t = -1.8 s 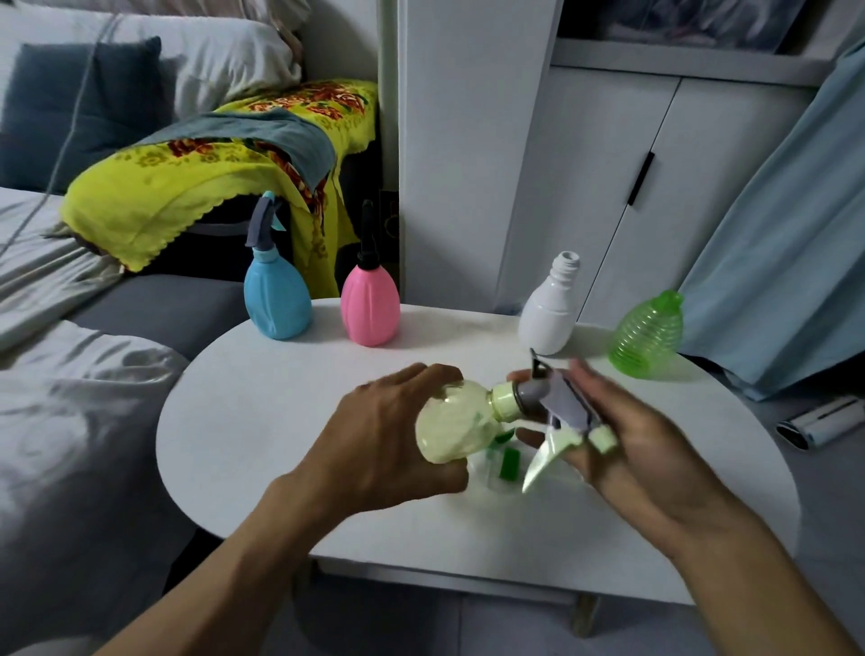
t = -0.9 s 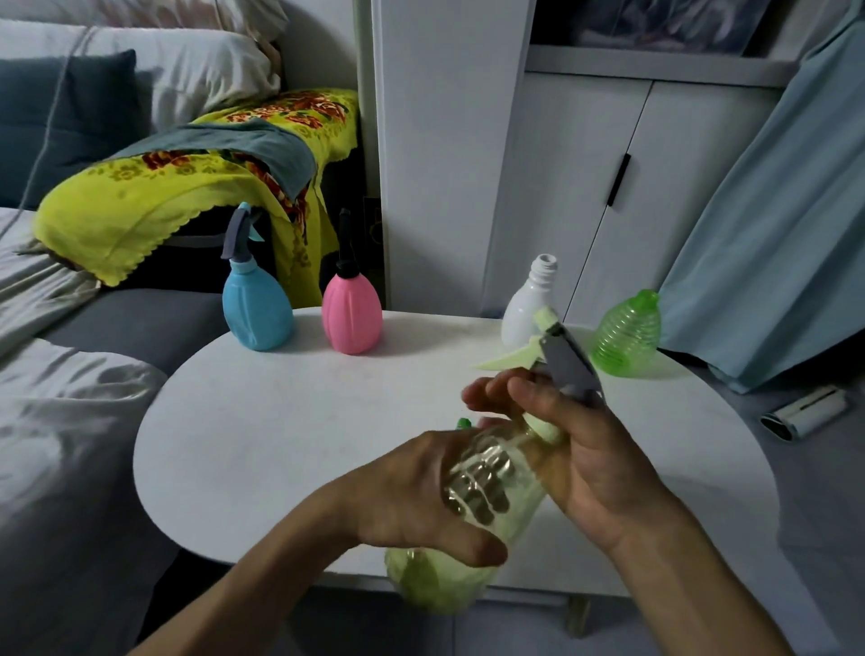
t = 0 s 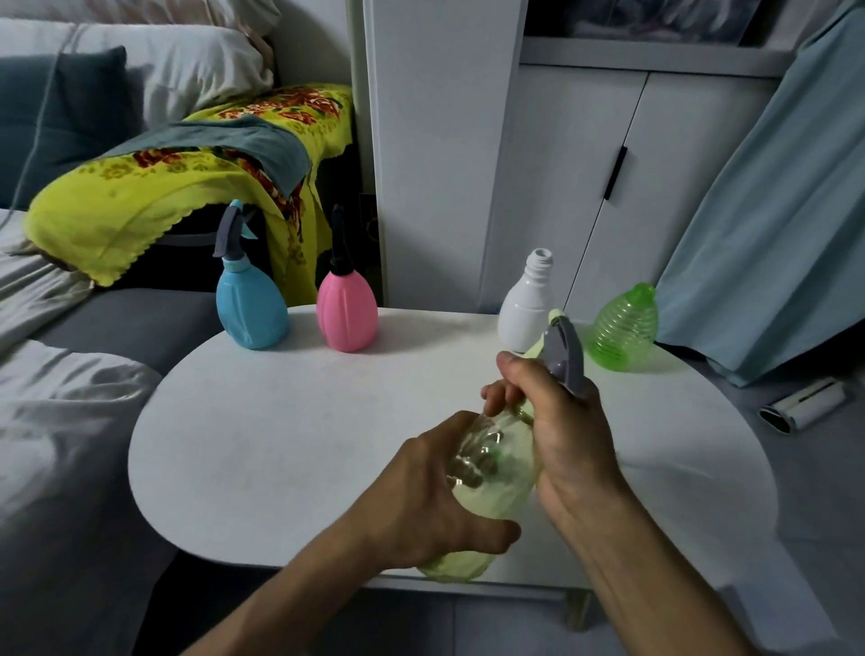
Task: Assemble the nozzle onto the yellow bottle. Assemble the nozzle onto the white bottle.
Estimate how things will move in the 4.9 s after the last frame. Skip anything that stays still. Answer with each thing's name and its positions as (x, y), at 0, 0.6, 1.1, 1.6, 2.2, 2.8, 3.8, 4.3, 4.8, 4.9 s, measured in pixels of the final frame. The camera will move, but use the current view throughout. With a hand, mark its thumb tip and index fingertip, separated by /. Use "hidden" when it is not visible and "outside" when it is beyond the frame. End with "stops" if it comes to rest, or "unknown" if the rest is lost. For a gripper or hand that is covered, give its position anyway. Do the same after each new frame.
translucent yellow bottle: (487, 490) (453, 389) (435, 299) (432, 306) stops
gray and yellow spray nozzle: (562, 357) (492, 272) (441, 210) (438, 226) stops
white bottle: (526, 307) (526, 307) (526, 307) (526, 307) (526, 307) (513, 294) (418, 381) (392, 385) (411, 401) (411, 401)
translucent spray nozzle with green trigger: (455, 433) (455, 433) (455, 433) (455, 433) (455, 433) (455, 433) (467, 447) (657, 278) (699, 289) (674, 295)
left hand: (514, 527)/(498, 445) (482, 416)/(458, 349) (344, 338)/(335, 291) (360, 331)/(355, 288) (399, 341)/(396, 308) (415, 363)/(402, 318) (442, 437)/(419, 360) (404, 437)/(389, 362) (406, 451)/(401, 377) (405, 450)/(401, 376)
right hand: (497, 358)/(506, 404) (407, 406)/(460, 342) (414, 297)/(460, 266) (412, 319)/(459, 292) (523, 307)/(563, 292) (485, 298)/(524, 273) (482, 477)/(487, 459) (634, 309)/(606, 288) (674, 310)/(640, 278) (644, 323)/(612, 289)

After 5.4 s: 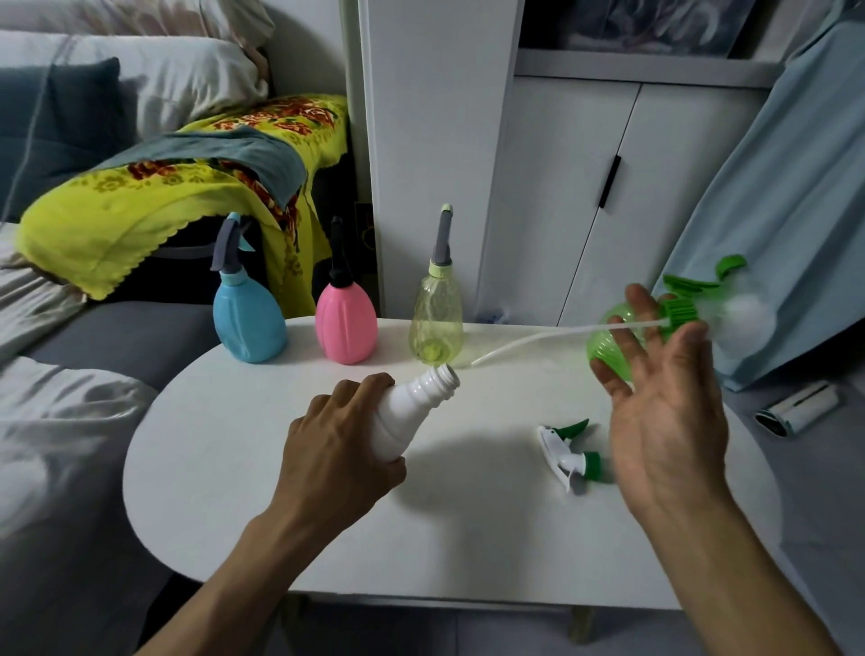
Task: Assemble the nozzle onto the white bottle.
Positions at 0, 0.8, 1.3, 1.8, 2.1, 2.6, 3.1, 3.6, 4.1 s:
white bottle: (403, 414) (419, 419) (410, 412) (404, 435) (404, 435) (411, 438) stops
translucent spray nozzle with green trigger: (723, 307) (525, 369) (523, 377) (514, 430) (510, 433) (516, 435) stops
left hand: (403, 463)/(393, 387) (422, 471)/(416, 390) (407, 458)/(407, 378) (380, 472)/(404, 399) (376, 472)/(400, 398) (380, 471)/(408, 398) stops
right hand: (693, 325)/(659, 289) (485, 399)/(480, 366) (471, 407)/(541, 338) (476, 454)/(480, 408) (473, 457)/(477, 417) (475, 458)/(494, 395) (477, 457)/(495, 392) (480, 453)/(493, 389) (485, 454)/(488, 390)

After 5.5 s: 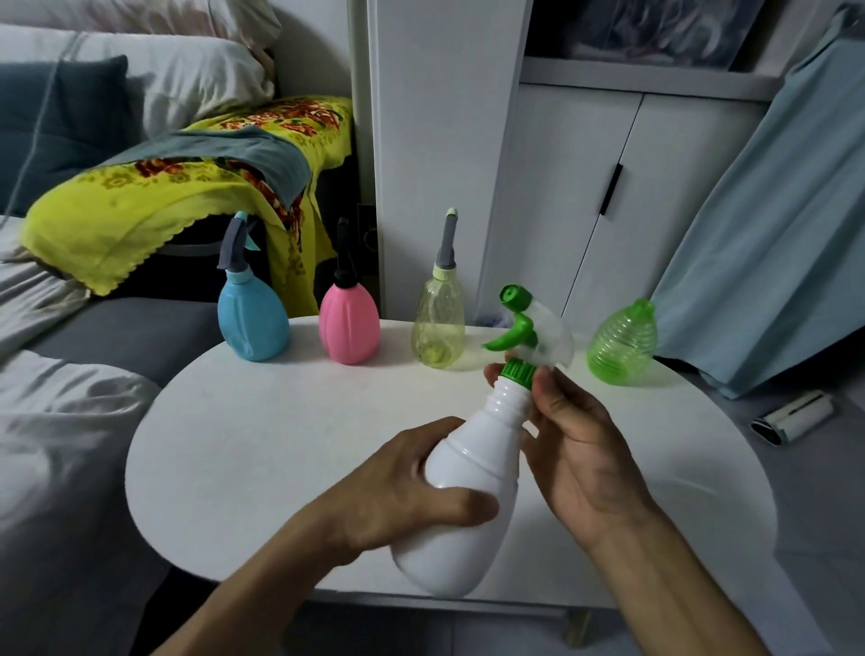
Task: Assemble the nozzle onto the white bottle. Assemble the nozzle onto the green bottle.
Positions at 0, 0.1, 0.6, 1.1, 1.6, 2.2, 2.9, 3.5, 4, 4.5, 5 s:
white bottle: (466, 494) (471, 486) (494, 503) (511, 482) (506, 482) (486, 406) (532, 330) stops
translucent spray nozzle with green trigger: (532, 334) (538, 331) (591, 375) (605, 364) (598, 366) (508, 285) (557, 254) stops
ribbed green bottle: (622, 344) (622, 344) (622, 344) (622, 344) (622, 344) (622, 344) (622, 344) (622, 344) (628, 344) (575, 408) (457, 430)
left hand: (496, 504)/(492, 444) (500, 503)/(491, 442) (525, 538)/(509, 469) (545, 535)/(510, 455) (534, 545)/(504, 455) (505, 428)/(471, 353) (418, 369)/(410, 347) (461, 385)/(449, 357) (482, 411)/(471, 377) (519, 470)/(472, 352) (492, 481)/(461, 391)
right hand: (533, 374)/(507, 356) (534, 370)/(511, 358) (519, 387)/(539, 406) (531, 377)/(551, 389) (522, 376)/(532, 382) (472, 375)/(486, 340) (525, 320)/(549, 299) (650, 282)/(689, 271) (619, 329)/(651, 310) (574, 398)/(611, 344) (569, 452)/(559, 420)

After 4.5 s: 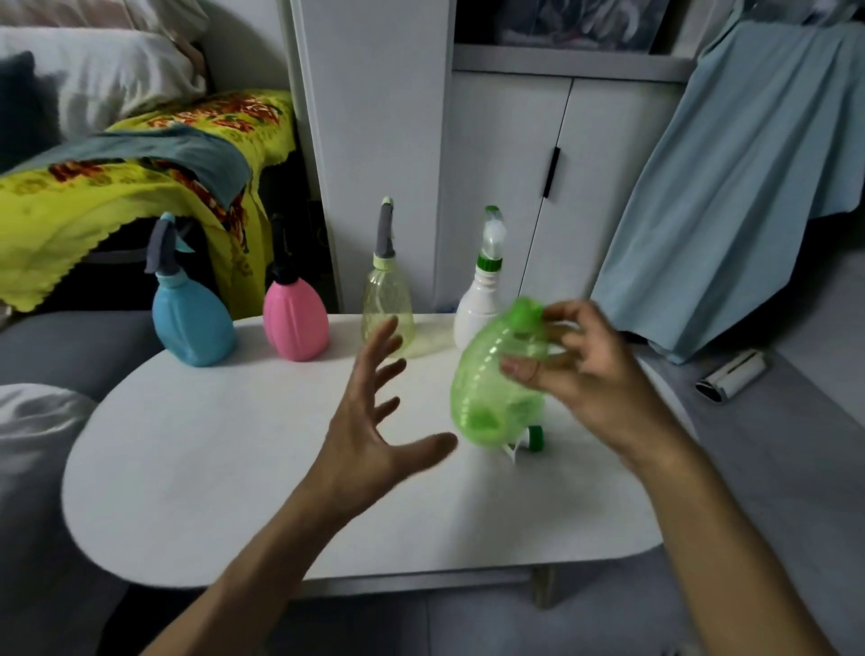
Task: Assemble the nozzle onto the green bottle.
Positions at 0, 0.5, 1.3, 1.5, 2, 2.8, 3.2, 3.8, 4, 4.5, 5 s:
ribbed green bottle: (499, 377) (397, 411) (356, 399) (365, 403) (375, 404) (375, 412) (369, 426) (363, 431) (368, 426) (382, 423) (379, 420)
white spray nozzle with dark green trigger: (522, 442) (507, 426) (646, 281) (622, 292) (558, 302) (456, 358) (449, 408) (448, 426) (452, 419) (460, 411) (458, 410)
left hand: (455, 442)/(406, 335) (432, 456)/(399, 373) (381, 445)/(354, 361) (379, 447)/(363, 364) (382, 451)/(367, 364) (371, 465)/(368, 372) (363, 477)/(380, 378) (347, 483)/(371, 384) (346, 481)/(368, 382) (356, 478)/(377, 382) (351, 476)/(373, 380)
right hand: (495, 368)/(532, 316) (511, 423)/(502, 394) (630, 298)/(635, 262) (613, 310)/(610, 269) (553, 321)/(556, 283) (446, 378)/(467, 326) (415, 434)/(416, 392) (410, 448)/(404, 414) (405, 444)/(409, 405) (414, 422)/(421, 385) (402, 427)/(419, 382)

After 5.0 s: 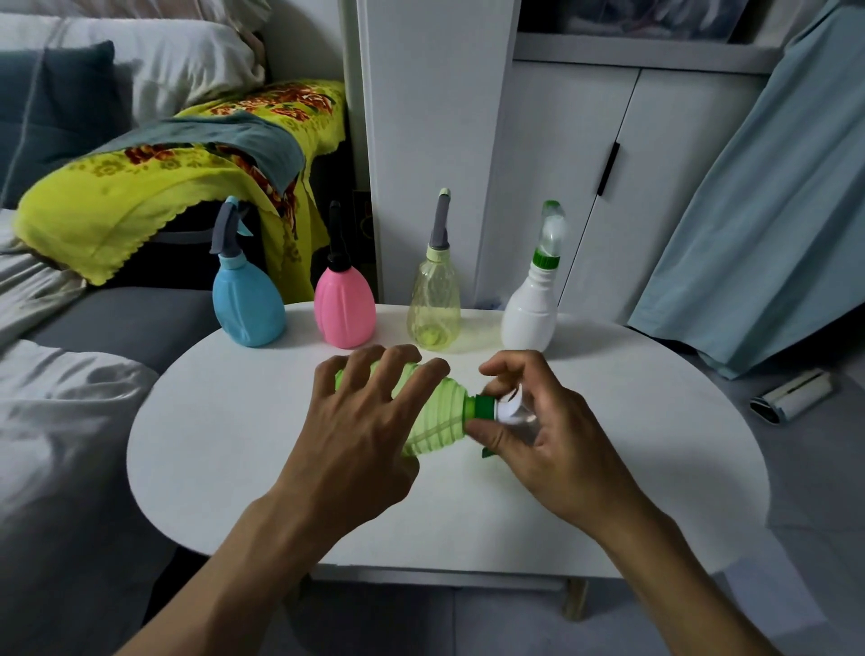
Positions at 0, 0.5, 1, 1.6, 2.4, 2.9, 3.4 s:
ribbed green bottle: (431, 414) (440, 403) (473, 476) (487, 460) (503, 434) (587, 350) (629, 328)
white spray nozzle with dark green trigger: (508, 410) (527, 408) (543, 318) (551, 316) (569, 307) (651, 230) (655, 263)
left hand: (400, 468)/(427, 373) (430, 449)/(443, 365) (472, 442)/(509, 447) (487, 453)/(517, 434) (517, 449)/(497, 393) (513, 363)/(505, 346) (448, 364)/(456, 356)
right hand: (462, 424)/(481, 379) (476, 404)/(501, 379) (548, 357)/(500, 349) (546, 358)/(511, 342) (546, 337)/(526, 329) (591, 323)/(622, 282) (611, 327)/(646, 302)

